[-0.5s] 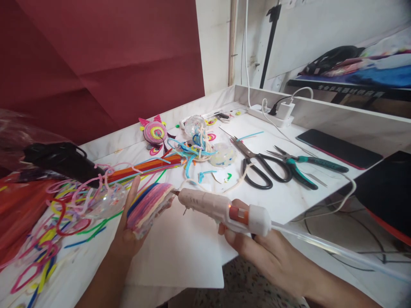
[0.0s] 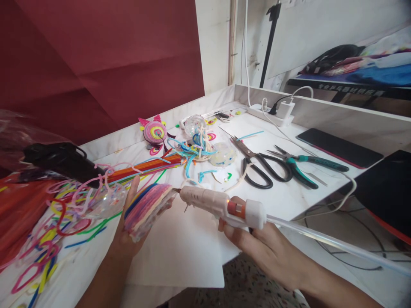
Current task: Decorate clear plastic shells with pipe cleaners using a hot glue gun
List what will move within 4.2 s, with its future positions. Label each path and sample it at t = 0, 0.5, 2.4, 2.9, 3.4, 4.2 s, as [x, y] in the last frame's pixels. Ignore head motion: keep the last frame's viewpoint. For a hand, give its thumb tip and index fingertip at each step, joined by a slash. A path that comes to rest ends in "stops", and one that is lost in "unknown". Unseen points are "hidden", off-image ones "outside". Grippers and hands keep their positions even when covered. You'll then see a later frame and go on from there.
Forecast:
plastic shell covered in rainbow pipe cleaners: hidden [148, 209] [149, 195] stops
white hot glue gun: [225, 207] [226, 207] [260, 163] [255, 167] stops
cream pipe cleaner: [230, 188] [230, 188] [230, 188] [184, 179] [178, 184] [147, 207]
right hand: [225, 224]/[216, 222] [225, 223]/[210, 219] [271, 166]/[267, 157] [192, 183]/[192, 183] [187, 178]/[189, 184] [157, 198]/[168, 198]

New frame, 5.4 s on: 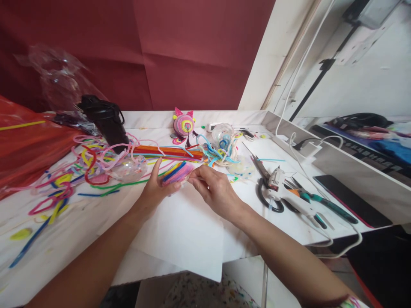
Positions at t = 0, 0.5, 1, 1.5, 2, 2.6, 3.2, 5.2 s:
plastic shell covered in rainbow pipe cleaners: [176, 174] [175, 174] [174, 174] [175, 174] [175, 175] [176, 176] [177, 178] [180, 194]
cream pipe cleaner: [187, 179] [186, 181] [188, 181] [191, 182] [188, 180] [192, 178] [193, 178] [197, 194]
left hand: [182, 181]/[162, 158] [183, 182]/[162, 157] [180, 181]/[160, 155] [180, 183]/[160, 155] [178, 183]/[161, 155] [177, 186]/[162, 154] [174, 188]/[165, 154] [158, 207]/[168, 159]
right hand: [190, 178]/[192, 184] [189, 181]/[189, 187] [194, 180]/[195, 183] [195, 182]/[201, 186] [196, 177]/[198, 182] [196, 175]/[200, 179] [199, 173]/[204, 177] [207, 194]/[200, 183]

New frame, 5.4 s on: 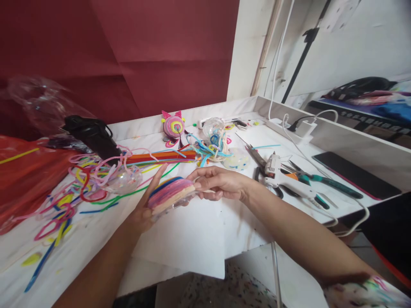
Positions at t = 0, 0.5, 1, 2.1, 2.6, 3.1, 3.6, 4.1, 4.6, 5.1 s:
plastic shell covered in rainbow pipe cleaners: [171, 195] [175, 189] [178, 185] [168, 186] [166, 187] [163, 190] [169, 185] [172, 181] [167, 184] [167, 186]
cream pipe cleaner: [195, 190] [196, 184] [196, 179] [183, 187] [182, 189] [179, 192] [182, 185] [180, 184] [177, 190] [177, 192]
left hand: [151, 209]/[164, 167] [153, 191]/[168, 166] [157, 187]/[173, 176] [157, 192]/[168, 174] [149, 192]/[163, 173] [143, 193]/[159, 174] [149, 188]/[166, 177] [158, 181]/[164, 175] [169, 188]/[161, 177] [169, 192]/[162, 176]
right hand: [195, 190]/[189, 184] [196, 183]/[195, 181] [197, 179]/[198, 179] [185, 193]/[189, 179] [185, 195]/[189, 180] [181, 197]/[189, 181] [183, 190]/[183, 183] [178, 188]/[186, 176] [175, 191]/[181, 178] [178, 193]/[182, 181]

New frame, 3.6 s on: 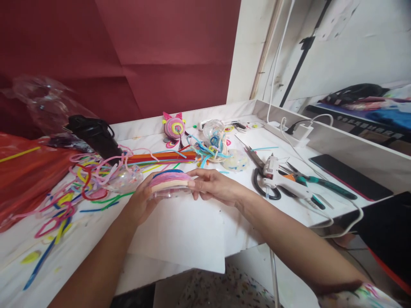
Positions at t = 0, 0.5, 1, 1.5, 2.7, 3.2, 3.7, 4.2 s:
cream pipe cleaner: [184, 183] [181, 183] [177, 189] [178, 191] [183, 190] [190, 189] [192, 181] [197, 174]
left hand: [151, 186]/[167, 176] [160, 180]/[165, 174] [170, 187]/[162, 177] [170, 191]/[163, 175] [172, 195]/[168, 174] [170, 198]/[167, 169] [166, 196]/[165, 168] [164, 195]/[165, 167]
right hand: [185, 188]/[184, 182] [180, 186]/[187, 176] [176, 190]/[182, 177] [179, 192]/[182, 180] [186, 192]/[184, 181] [195, 187]/[194, 187] [202, 174]/[200, 179] [212, 166]/[205, 171]

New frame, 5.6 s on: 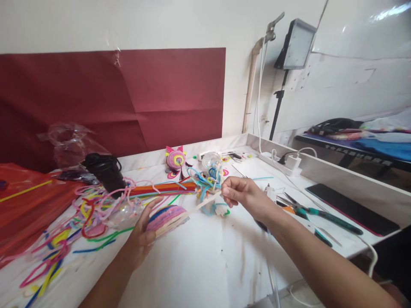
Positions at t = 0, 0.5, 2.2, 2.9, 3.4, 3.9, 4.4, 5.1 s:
white hot glue gun: [272, 197] [272, 197] [278, 206] [273, 202] [270, 210] [266, 225] [235, 243] [232, 261]
cream pipe cleaner: [207, 201] [208, 207] [197, 186] [201, 187] [202, 190] [204, 193] stops
left hand: [155, 228]/[163, 199] [159, 230]/[166, 201] [163, 214]/[162, 196] [168, 224]/[167, 199] [172, 227]/[163, 197] [174, 233]/[162, 196] stops
right hand: [220, 190]/[225, 197] [226, 194]/[233, 200] [299, 226]/[291, 221] [289, 222]/[275, 204] unknown

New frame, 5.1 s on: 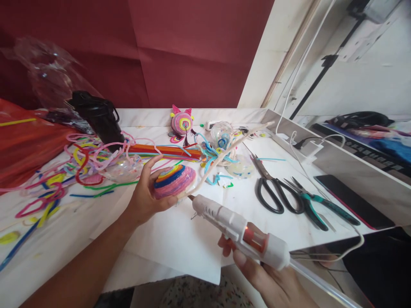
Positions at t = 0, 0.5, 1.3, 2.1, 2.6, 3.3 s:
white hot glue gun: [236, 229] [232, 235] [237, 224] [240, 226] [242, 224] [245, 221]
cream pipe cleaner: [218, 160] [216, 154] [213, 152] [216, 154] [216, 159] [219, 156]
right hand: [235, 251]/[224, 237] [228, 254]/[222, 245] [235, 242]/[226, 240] [242, 246]/[230, 243] unknown

